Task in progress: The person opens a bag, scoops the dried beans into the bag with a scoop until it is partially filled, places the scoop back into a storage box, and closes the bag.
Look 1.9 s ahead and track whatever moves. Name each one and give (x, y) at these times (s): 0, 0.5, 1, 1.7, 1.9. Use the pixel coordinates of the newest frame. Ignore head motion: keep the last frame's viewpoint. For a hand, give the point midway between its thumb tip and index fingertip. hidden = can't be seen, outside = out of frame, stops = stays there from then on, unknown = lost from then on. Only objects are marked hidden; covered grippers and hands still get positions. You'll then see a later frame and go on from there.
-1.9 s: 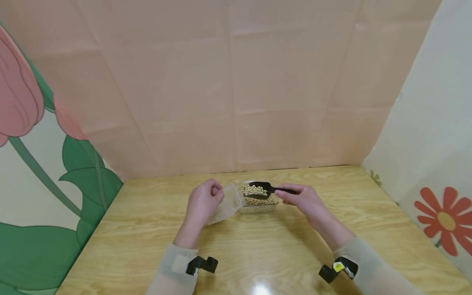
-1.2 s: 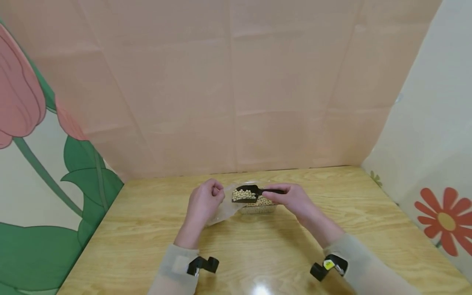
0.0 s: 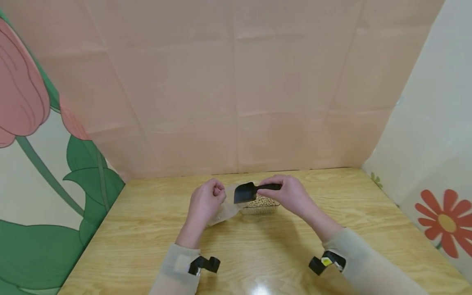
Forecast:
black plastic scoop: (250, 192) (268, 186) (275, 187) (271, 190) (270, 191)
right hand: (267, 189) (286, 184) (291, 185) (286, 186) (284, 187)

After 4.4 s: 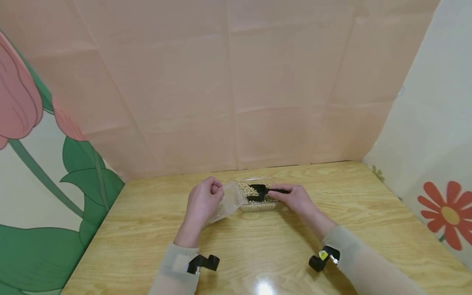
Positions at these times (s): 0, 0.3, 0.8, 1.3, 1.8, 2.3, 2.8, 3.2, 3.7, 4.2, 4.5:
black plastic scoop: hidden (265, 188) (269, 186) (269, 185) (261, 188) (251, 190) (245, 191) (248, 189) (263, 182) (272, 182) (275, 182)

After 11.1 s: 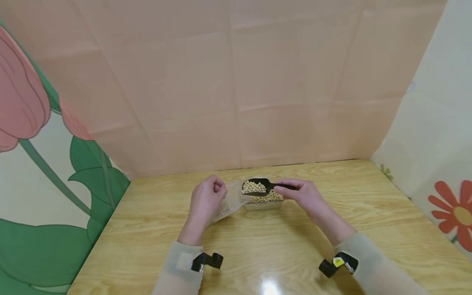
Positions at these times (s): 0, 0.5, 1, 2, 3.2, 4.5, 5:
black plastic scoop: (265, 184) (258, 186) (252, 187) (253, 182) (279, 179) (277, 182) (274, 186)
right hand: (284, 186) (275, 186) (268, 187) (273, 181) (297, 176) (290, 178) (288, 181)

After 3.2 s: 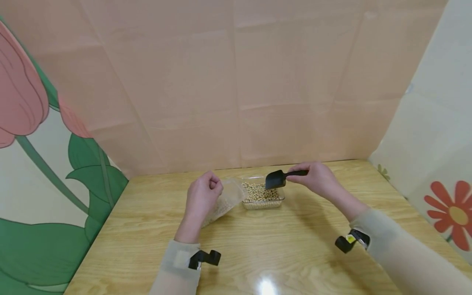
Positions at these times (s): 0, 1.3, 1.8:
right hand: (296, 176) (290, 178) (287, 181)

